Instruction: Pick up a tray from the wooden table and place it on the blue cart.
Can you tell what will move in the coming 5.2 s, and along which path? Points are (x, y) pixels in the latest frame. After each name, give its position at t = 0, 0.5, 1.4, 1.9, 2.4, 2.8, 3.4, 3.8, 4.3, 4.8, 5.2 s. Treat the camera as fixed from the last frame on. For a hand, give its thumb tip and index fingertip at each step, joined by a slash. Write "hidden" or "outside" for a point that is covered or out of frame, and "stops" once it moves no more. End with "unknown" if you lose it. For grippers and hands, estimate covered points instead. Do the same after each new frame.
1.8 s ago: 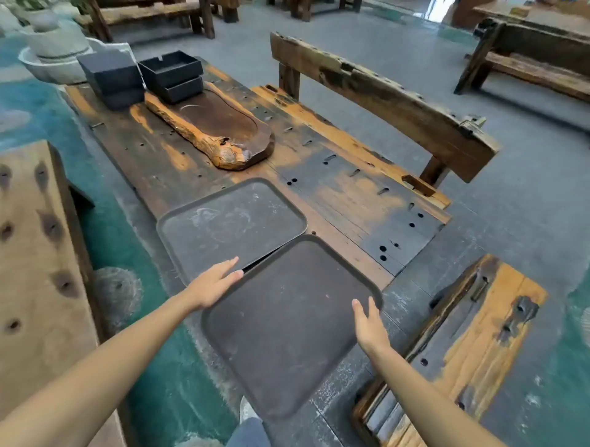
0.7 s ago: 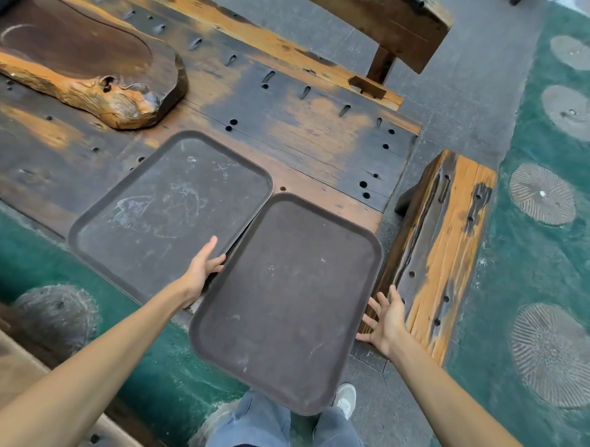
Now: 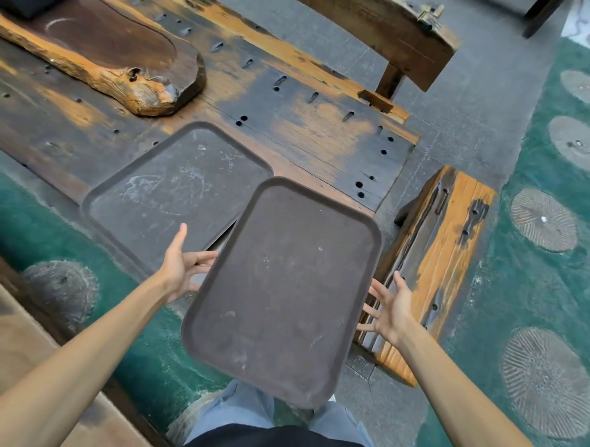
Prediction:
dark brown tray: (284, 288) (306, 338) outside outside outside hidden hidden hidden hidden hidden hidden
left hand: (186, 226)/(223, 260) (180, 326)/(226, 335) outside unknown
right hand: (394, 274)/(367, 281) (412, 277)/(382, 287) outside outside outside outside unknown

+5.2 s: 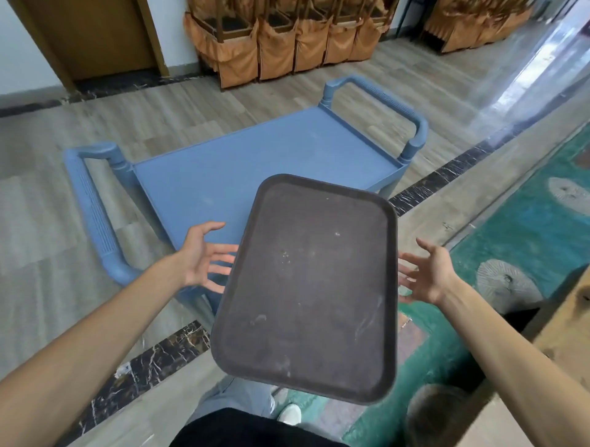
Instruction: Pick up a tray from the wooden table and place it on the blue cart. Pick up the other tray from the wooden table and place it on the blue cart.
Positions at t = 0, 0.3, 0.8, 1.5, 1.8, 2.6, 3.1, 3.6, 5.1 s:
dark brown tray: (309, 283) (281, 233) (226, 190) (207, 198) (209, 198) (209, 195) (209, 195) (209, 195) hidden
left hand: (225, 227)/(241, 253) (203, 185)/(221, 213) (144, 155)/(169, 186) (109, 181)/(143, 205) (125, 179)/(145, 195) (161, 189)/(127, 183) (10, 316)/outside outside unknown
right hand: (414, 243)/(394, 254) (366, 195)/(356, 206) (295, 147)/(285, 161) (263, 151)/(253, 167) (262, 155)/(255, 168) (202, 165)/(189, 148) (37, 274)/outside outside unknown

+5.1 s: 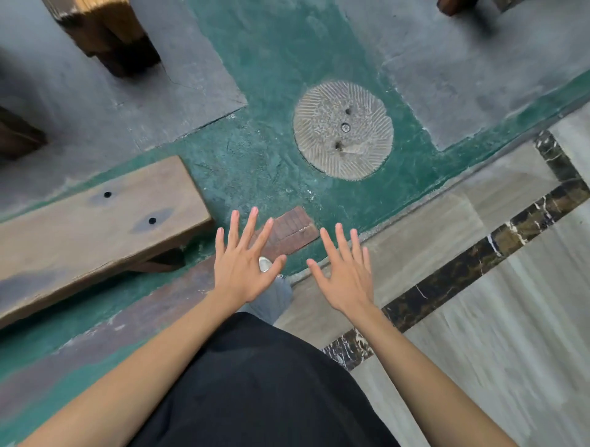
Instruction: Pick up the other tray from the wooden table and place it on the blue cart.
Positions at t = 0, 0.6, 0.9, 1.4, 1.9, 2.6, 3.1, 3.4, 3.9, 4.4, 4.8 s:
left hand: (281, 256)/(269, 220) (235, 115)/(207, 93) (198, 39)/(160, 23) (73, 10)/(32, 15) outside outside outside outside outside outside outside
right hand: (312, 260)/(327, 228) (270, 102)/(271, 73) (230, 19)/outside outside outside outside outside outside outside outside outside

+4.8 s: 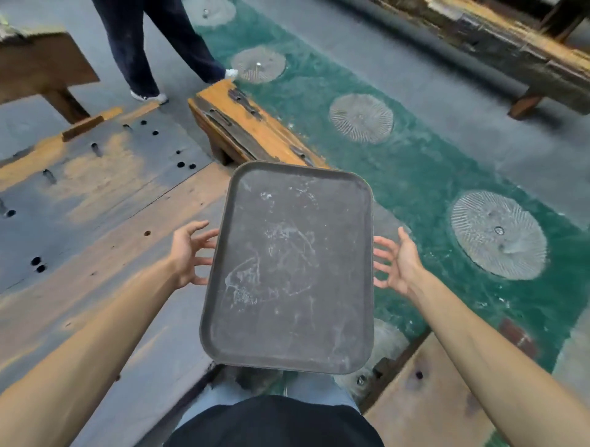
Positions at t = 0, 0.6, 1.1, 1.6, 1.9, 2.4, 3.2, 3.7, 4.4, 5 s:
gray tray with white scuffs: (289, 265) (416, 236) (520, 222) outside outside outside outside outside hidden hidden
left hand: (207, 226)/(225, 236) (381, 168)/(382, 185) (518, 145)/(511, 163) outside outside outside outside unknown
right hand: (400, 229)/(369, 240) (542, 248)/(508, 249) outside outside outside outside outside outside unknown

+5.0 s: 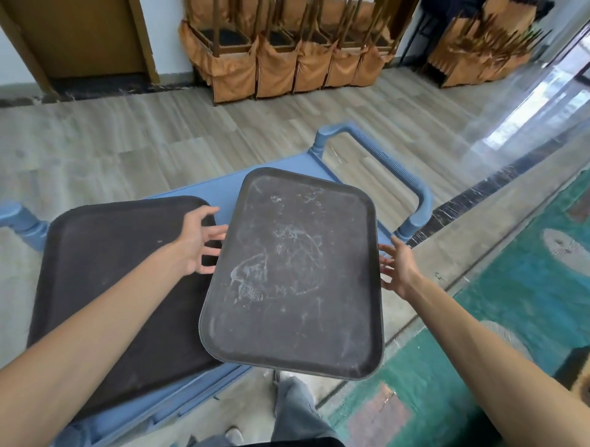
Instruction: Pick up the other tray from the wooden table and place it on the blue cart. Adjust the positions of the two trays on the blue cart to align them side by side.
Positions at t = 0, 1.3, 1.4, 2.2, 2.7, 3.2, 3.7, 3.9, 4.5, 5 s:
dark brown tray: (124, 300) (124, 300) (124, 300) (124, 300) (139, 297) (163, 284) (168, 283) (167, 279) (166, 282) (164, 284)
gray tray with white scuffs: (295, 270) (310, 209) stops
left hand: (219, 210)/(237, 231) (250, 181)/(256, 197) (251, 177)/(255, 192) (50, 211)/(92, 216) outside/(26, 264) outside/(60, 270) (67, 275)/(88, 273) (156, 323)/(149, 305) (183, 399)/(194, 369) (197, 376)/(199, 364)
right hand: (389, 238)/(373, 249) (367, 174)/(356, 182) (366, 168)/(358, 174) (243, 182)/(234, 194) (217, 220)/(210, 230) (231, 200)/(233, 209) (227, 211)/(222, 218) (218, 261)/(216, 246) (226, 367)/(203, 363) (214, 363)/(204, 351)

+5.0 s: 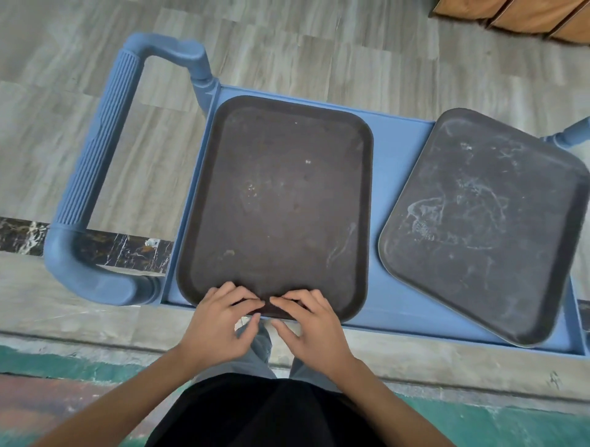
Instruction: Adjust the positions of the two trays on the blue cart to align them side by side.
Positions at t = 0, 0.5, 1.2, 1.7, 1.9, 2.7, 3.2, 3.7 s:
gray tray with white scuffs: (484, 223) (484, 223) (482, 223) (483, 226) (474, 229) (471, 231) (474, 237) (473, 242)
left hand: (256, 317)/(263, 306) (378, 217)/(370, 200) (434, 138)/(427, 155) (431, 142)/(425, 169) (416, 154)/(413, 180) (440, 330)/(433, 300) (438, 343)/(433, 316) (418, 342)/(432, 331)
right hand: (276, 318)/(274, 299) (446, 247)/(447, 236) outside outside/(586, 221) outside/(570, 219) (456, 319)/(449, 295) (444, 343)/(438, 319) (451, 345)/(439, 329)

